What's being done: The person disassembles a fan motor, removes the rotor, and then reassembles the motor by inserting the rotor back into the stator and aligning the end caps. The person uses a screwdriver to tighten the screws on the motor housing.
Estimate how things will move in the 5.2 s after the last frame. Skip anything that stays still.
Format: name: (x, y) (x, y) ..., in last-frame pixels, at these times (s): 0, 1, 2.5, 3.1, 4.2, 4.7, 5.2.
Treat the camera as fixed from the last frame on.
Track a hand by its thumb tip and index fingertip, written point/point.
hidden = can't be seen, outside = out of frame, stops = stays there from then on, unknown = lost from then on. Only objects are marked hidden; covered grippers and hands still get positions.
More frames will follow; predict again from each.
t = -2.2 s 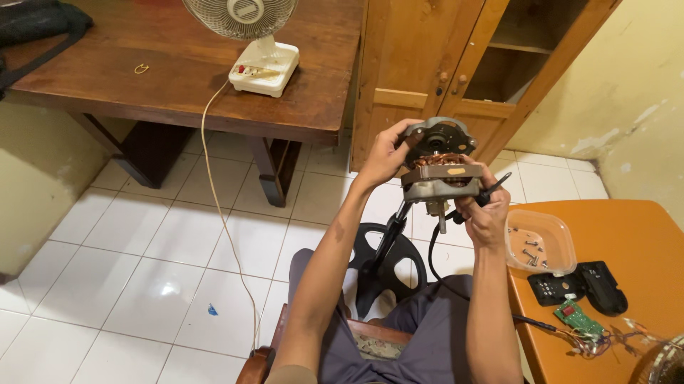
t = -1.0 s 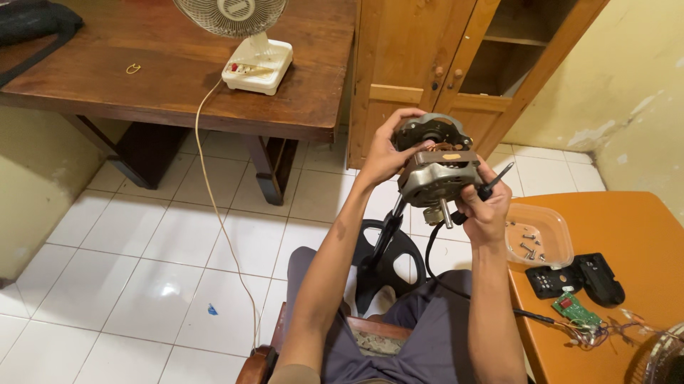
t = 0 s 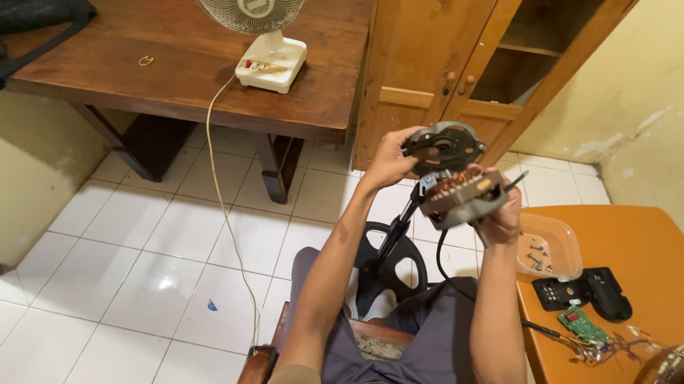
fan motor with copper windings and shaft: (464, 198) (461, 182) (453, 162) (457, 159) stops
grey metal motor end cap: (444, 146) (441, 147) (440, 132) (439, 130) (430, 141) stops
black-handled screwdriver: (510, 188) (504, 170) (502, 171) (502, 177) (503, 198) (506, 177) (503, 178)
left hand: (436, 154)/(437, 136) (411, 164)/(427, 135) (422, 143)/(430, 133) (423, 144)/(428, 132) (458, 190)/(420, 135) (429, 162)/(421, 120) (439, 174)/(429, 120)
right hand: (493, 202)/(485, 173) (485, 178)/(481, 159) (486, 169)/(477, 143) (487, 160)/(486, 143) (473, 184)/(477, 179) (483, 167)/(484, 171) (481, 167)/(483, 171)

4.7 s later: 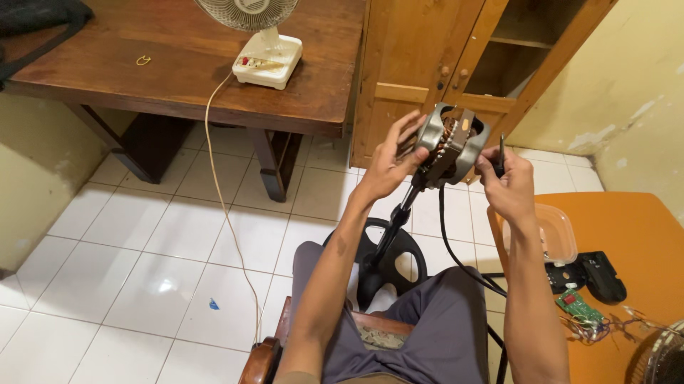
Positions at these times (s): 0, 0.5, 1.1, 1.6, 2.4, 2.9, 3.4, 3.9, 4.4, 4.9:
black-handled screwdriver: (499, 166) (496, 167) (497, 162) (496, 165) (500, 147) (494, 166) (492, 176) (496, 175) (500, 174) (494, 182)
left hand: (424, 152)/(416, 112) (435, 164)/(424, 112) (442, 191)/(426, 114) (426, 153)/(430, 113) (454, 170)/(425, 109) (421, 129)/(432, 101) (423, 128)/(435, 105) (433, 138)/(438, 102) stops
right hand: (478, 158)/(479, 161) (475, 157)/(477, 162) (476, 157)/(479, 159) (476, 163)/(477, 169) (479, 147)/(473, 145) (473, 158)/(472, 165) stops

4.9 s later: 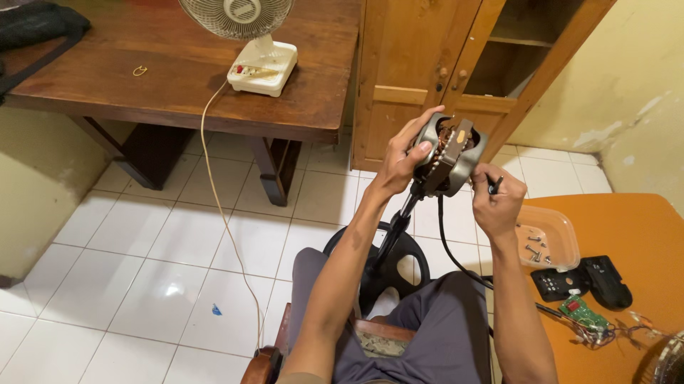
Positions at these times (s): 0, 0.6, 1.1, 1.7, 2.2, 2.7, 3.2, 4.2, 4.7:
grey metal motor end cap: (427, 141) (430, 143) (428, 144) (434, 137) (436, 136) (435, 133) (437, 129) stops
black-handled screwdriver: (495, 187) (498, 177) (495, 179) (487, 188) (489, 189) (481, 191) (486, 187) (489, 200) (489, 191)
left hand: (428, 146)/(439, 108) (433, 153)/(439, 109) (442, 161)/(425, 103) (441, 185)/(449, 135) (441, 184)/(450, 138) (436, 178)/(453, 138) (435, 177)/(449, 134) (430, 176)/(445, 137) (435, 177)/(454, 135)
right hand: (476, 166)/(472, 169) (478, 168)/(473, 173) (476, 167)/(474, 175) (474, 171)/(474, 177) (477, 171)/(476, 175) (471, 172)/(473, 174) (474, 167)/(472, 172) (472, 181)/(465, 189) (466, 178)/(459, 186)

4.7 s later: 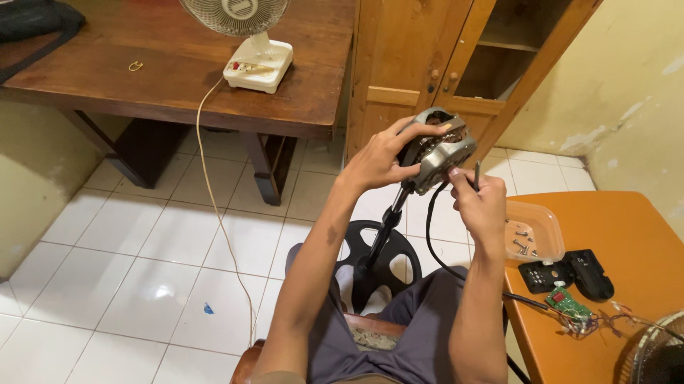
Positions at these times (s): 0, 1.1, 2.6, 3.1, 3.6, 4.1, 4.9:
fan motor with copper windings and shaft: (441, 153) (436, 152) (428, 148) (414, 145) stops
grey metal motor end cap: (427, 123) (429, 119) (429, 113) (442, 129) (440, 139) stops
black-handled screwdriver: (476, 183) (461, 191) (476, 170) (496, 183) (457, 173) (460, 175) (465, 202)
left hand: (424, 170)/(441, 129) (410, 149)/(410, 111) (419, 160)/(405, 114) (374, 127)/(385, 112) (422, 179)/(397, 108) (413, 175)/(410, 102) (421, 175)/(407, 106)
right hand: (454, 172)/(447, 179) (435, 178)/(428, 186) (438, 165)/(458, 132) (459, 171)/(469, 157) (440, 168)/(432, 134) (428, 176)/(447, 127) (438, 194)/(441, 197)

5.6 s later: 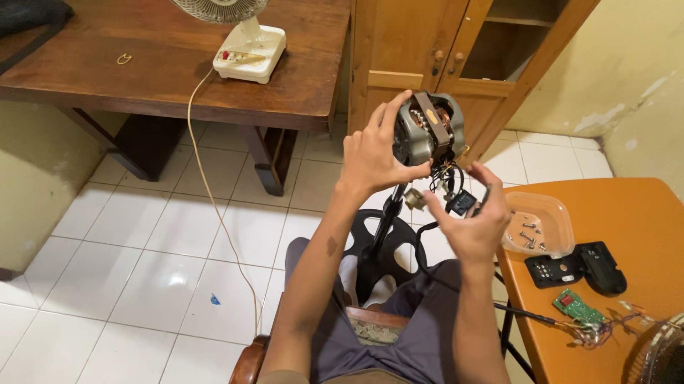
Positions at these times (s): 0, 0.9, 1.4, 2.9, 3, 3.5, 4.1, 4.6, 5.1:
fan motor with copper windings and shaft: (424, 131) (425, 132) (425, 133) (420, 137) (419, 138) (417, 137) (423, 147) (427, 144) (442, 141)
grey metal motor end cap: (452, 123) (453, 120) (452, 121) (446, 131) (446, 131) (446, 115) (441, 116) (435, 111) (423, 112)
black-handled screwdriver: (481, 205) (482, 190) (523, 179) (463, 159) (463, 159) (484, 151) (493, 180) (462, 200) (476, 172)
left hand: (430, 167)/(406, 91) (435, 168)/(408, 93) (432, 168)/(406, 94) (422, 158)/(424, 81) (422, 158)/(424, 82) (414, 166)/(406, 91) (424, 163)/(402, 98) (430, 160)/(399, 120) (439, 133)/(427, 88)
right hand: (433, 195)/(472, 167) (453, 170)/(463, 160) (488, 166)/(497, 135) (443, 156)/(441, 109) (442, 157)/(443, 108) (460, 135)/(461, 108) (457, 165)/(470, 143) (426, 189)/(433, 187) (452, 165)/(454, 171)

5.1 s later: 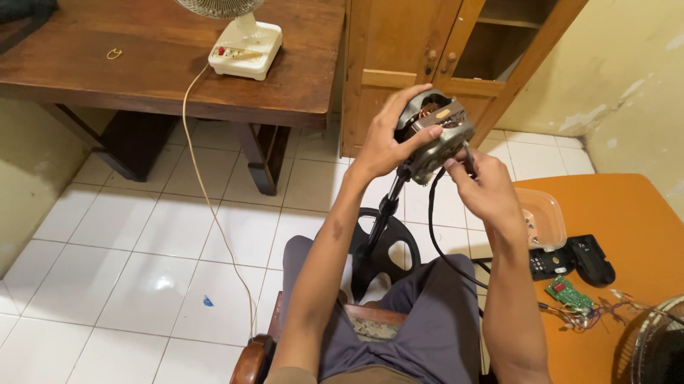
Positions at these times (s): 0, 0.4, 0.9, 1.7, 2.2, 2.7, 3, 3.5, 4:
grey metal motor end cap: (420, 108) (421, 108) (427, 104) (433, 99) stops
black-handled screwdriver: (470, 166) (476, 184) (469, 190) (462, 177) (500, 150) (489, 153) (489, 156) (486, 153) (494, 156)
left hand: (436, 128)/(423, 84) (405, 161)/(421, 105) (405, 155)/(421, 110) (406, 133)/(406, 106) (395, 125)/(403, 98) (392, 131)/(402, 101) (393, 130)/(397, 112) (392, 130)/(400, 104) (397, 123)/(403, 94)
right hand: (447, 160)/(449, 166) (450, 154)/(444, 171) (447, 159)/(439, 174) (438, 163)/(432, 176) (465, 138)/(471, 123) (456, 143)/(458, 132) (464, 142)/(466, 127) (463, 141)/(465, 125) (469, 137)/(471, 126)

